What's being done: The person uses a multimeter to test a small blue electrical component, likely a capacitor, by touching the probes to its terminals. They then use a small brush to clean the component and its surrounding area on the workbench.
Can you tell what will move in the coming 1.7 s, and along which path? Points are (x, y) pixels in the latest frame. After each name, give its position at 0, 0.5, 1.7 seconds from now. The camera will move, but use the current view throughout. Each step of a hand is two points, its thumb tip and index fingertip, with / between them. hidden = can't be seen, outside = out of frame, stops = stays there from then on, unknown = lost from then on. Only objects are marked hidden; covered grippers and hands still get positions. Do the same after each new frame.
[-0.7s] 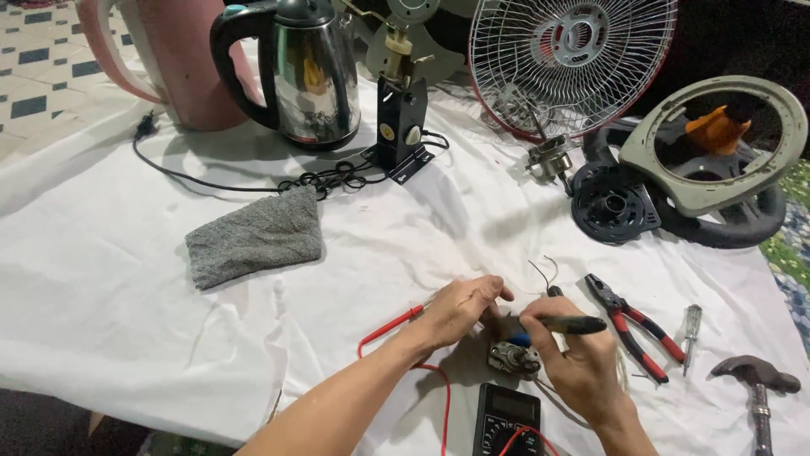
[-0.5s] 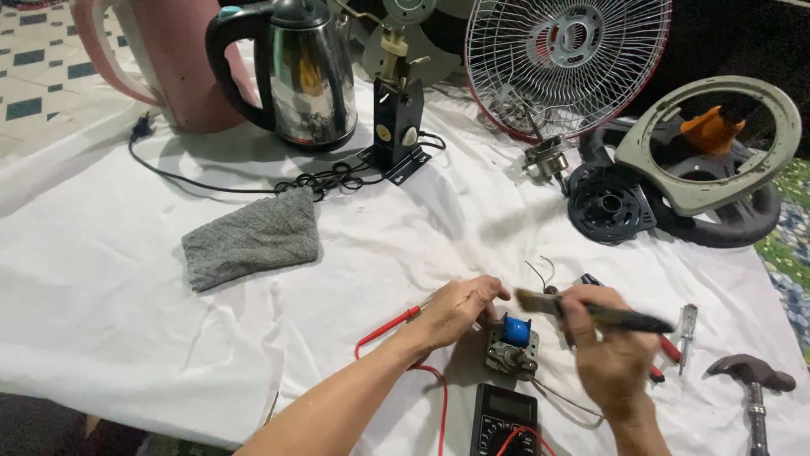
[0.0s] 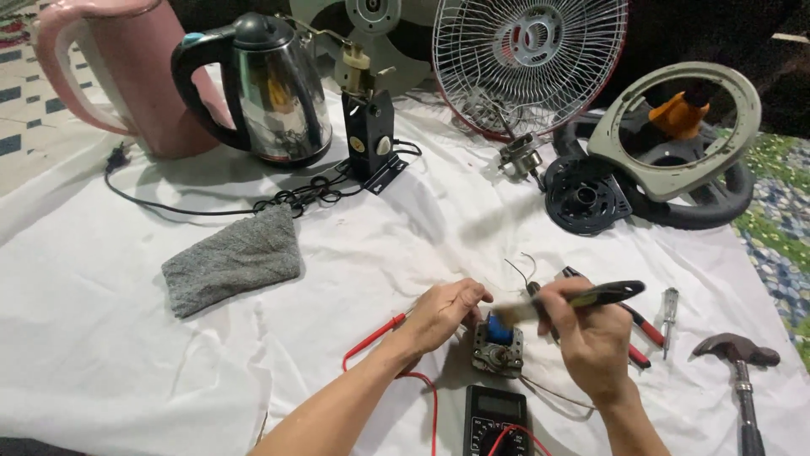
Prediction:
small black-handled paintbrush: (570, 301) (545, 316) (571, 306)
right hand: (550, 292)/(539, 306) (519, 321)/(520, 329) (551, 306)/(546, 318)

